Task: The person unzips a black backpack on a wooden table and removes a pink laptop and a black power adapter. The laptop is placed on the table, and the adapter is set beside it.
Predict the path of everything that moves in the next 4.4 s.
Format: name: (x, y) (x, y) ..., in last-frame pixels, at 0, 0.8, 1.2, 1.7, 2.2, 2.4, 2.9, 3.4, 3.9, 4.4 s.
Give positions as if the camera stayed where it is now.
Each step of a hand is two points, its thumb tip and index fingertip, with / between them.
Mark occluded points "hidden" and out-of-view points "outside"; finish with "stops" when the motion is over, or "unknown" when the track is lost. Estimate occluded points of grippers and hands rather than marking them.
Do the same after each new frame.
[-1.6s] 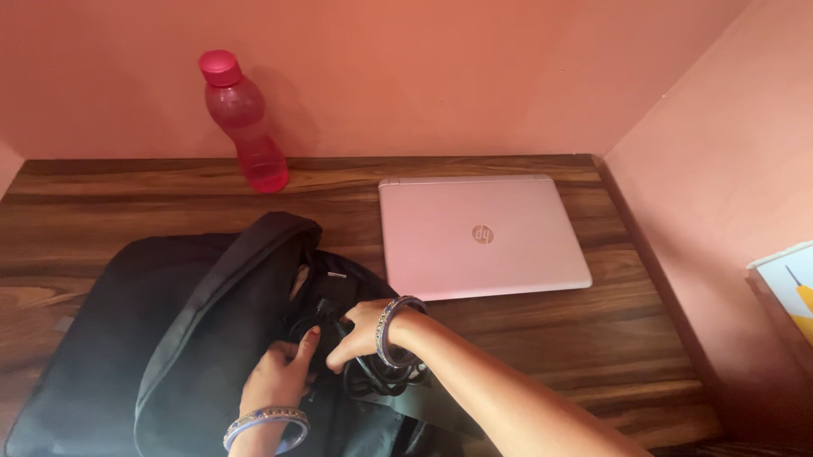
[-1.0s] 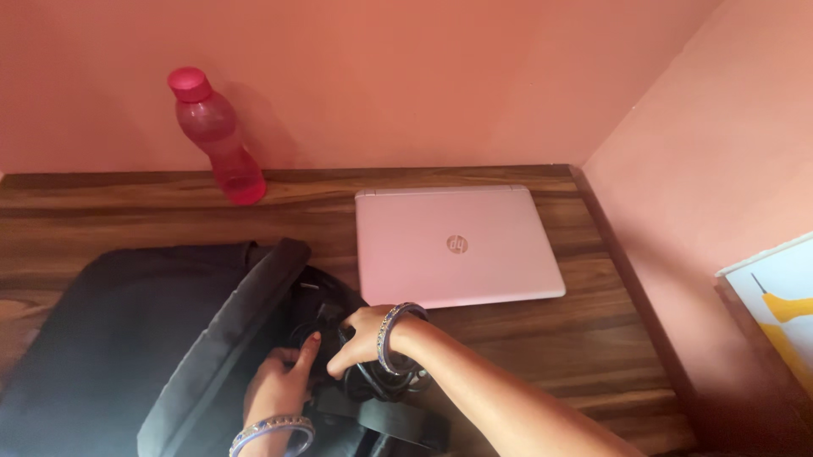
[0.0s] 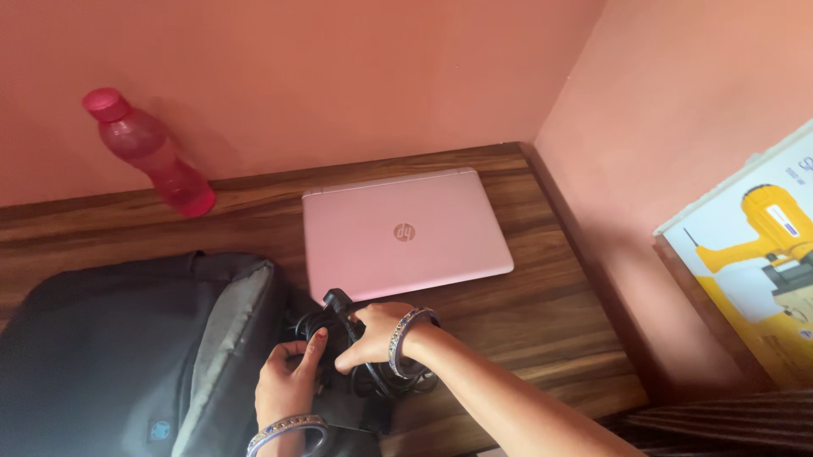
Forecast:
black power adapter with coiled cord: (343, 338) (431, 323) (478, 318) (512, 317) (532, 322) (537, 323) (526, 316) (513, 309) (508, 307) (480, 309)
left hand: (324, 334)/(311, 355) (416, 312)/(393, 328) (466, 305)/(439, 313) (504, 306)/(475, 312) (526, 314)/(496, 315) (531, 316)/(503, 315) (515, 317)/(491, 313) (505, 319)/(485, 312) (528, 321)/(489, 316) (493, 322)/(459, 320)
right hand: (347, 372)/(361, 341) (440, 350)/(451, 326) (490, 341)/(497, 326) (524, 342)/(526, 323) (543, 353)/(546, 327) (549, 357)/(551, 330) (541, 358)/(550, 321) (532, 352)/(545, 312) (522, 360)/(536, 316) (494, 358)/(510, 318)

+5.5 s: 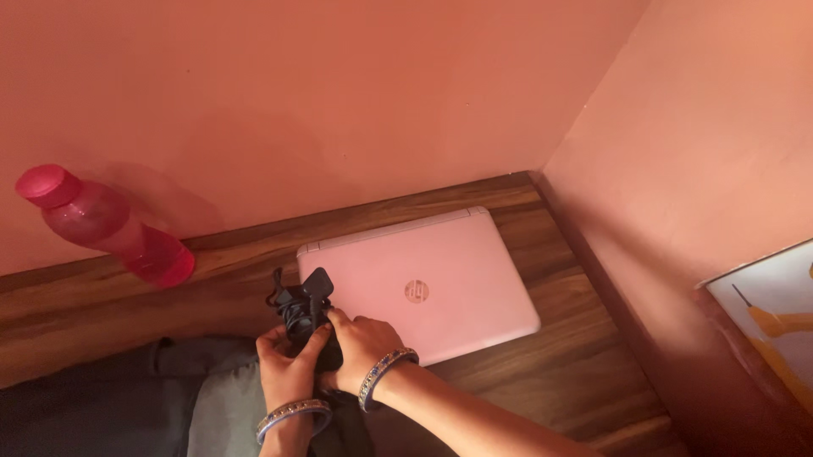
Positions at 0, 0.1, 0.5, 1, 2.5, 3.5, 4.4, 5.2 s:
black power adapter with coiled cord: (307, 317) (301, 309) (261, 274) (244, 273) (237, 291) (251, 276) stops
black backpack: (165, 406) (165, 406) (165, 406) (165, 406) (165, 406) outside outside outside
left hand: (324, 329)/(290, 327) (318, 321)/(285, 320) (283, 288)/(256, 289) (266, 287)/(245, 290) (285, 338)/(263, 323) outside outside outside
right hand: (323, 386)/(335, 313) (315, 374)/(329, 306) (276, 335)/(292, 271) (263, 325)/(273, 274) (282, 382)/(261, 325) outside/(276, 440) outside outside

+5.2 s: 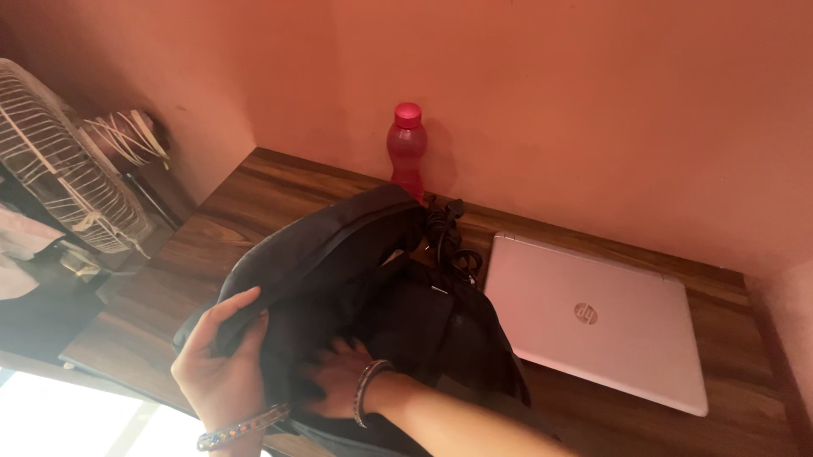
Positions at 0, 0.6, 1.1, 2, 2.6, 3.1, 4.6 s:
black backpack: (349, 324) (347, 308) (336, 299) (339, 318) (340, 325) (337, 333) (333, 330)
left hand: (265, 317)/(253, 292) (249, 307)/(232, 285) (251, 293)/(233, 273) (252, 301)/(238, 284) (346, 354)/(331, 294) (292, 338)/(295, 305) (295, 323)/(282, 296)
right hand: (312, 405)/(305, 372) (246, 355)/(244, 326) (249, 355)/(248, 336) (365, 327)/(360, 323) (363, 323)/(361, 318) (348, 354)/(350, 334) (362, 311)/(356, 329)

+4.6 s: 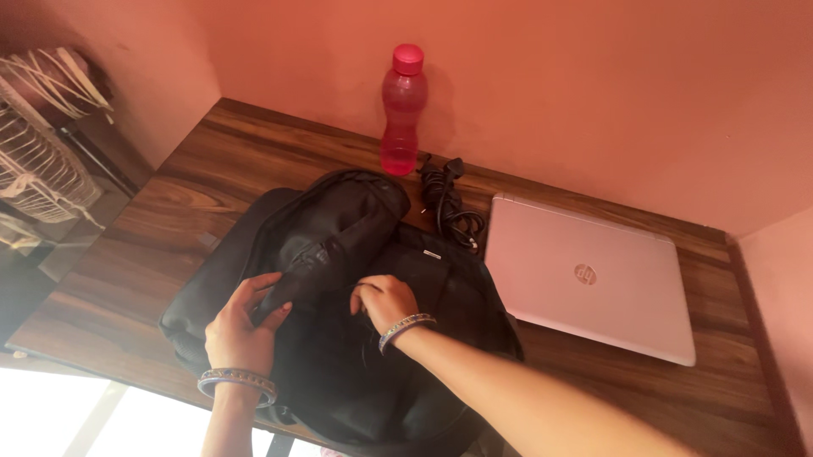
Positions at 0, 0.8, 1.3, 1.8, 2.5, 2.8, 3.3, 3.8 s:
thin black cable: hidden (371, 309) (367, 313) (364, 317) (402, 329) (383, 303) (372, 293) (421, 258)
left hand: (290, 305)/(274, 276) (296, 313)/(281, 286) stops
right hand: (362, 290)/(355, 309) (363, 323)/(368, 300) (344, 339)/(355, 320) (356, 326)/(376, 329) (401, 318)/(413, 317) (373, 293)/(383, 290) (356, 274)/(371, 298) (420, 249)/(421, 258)

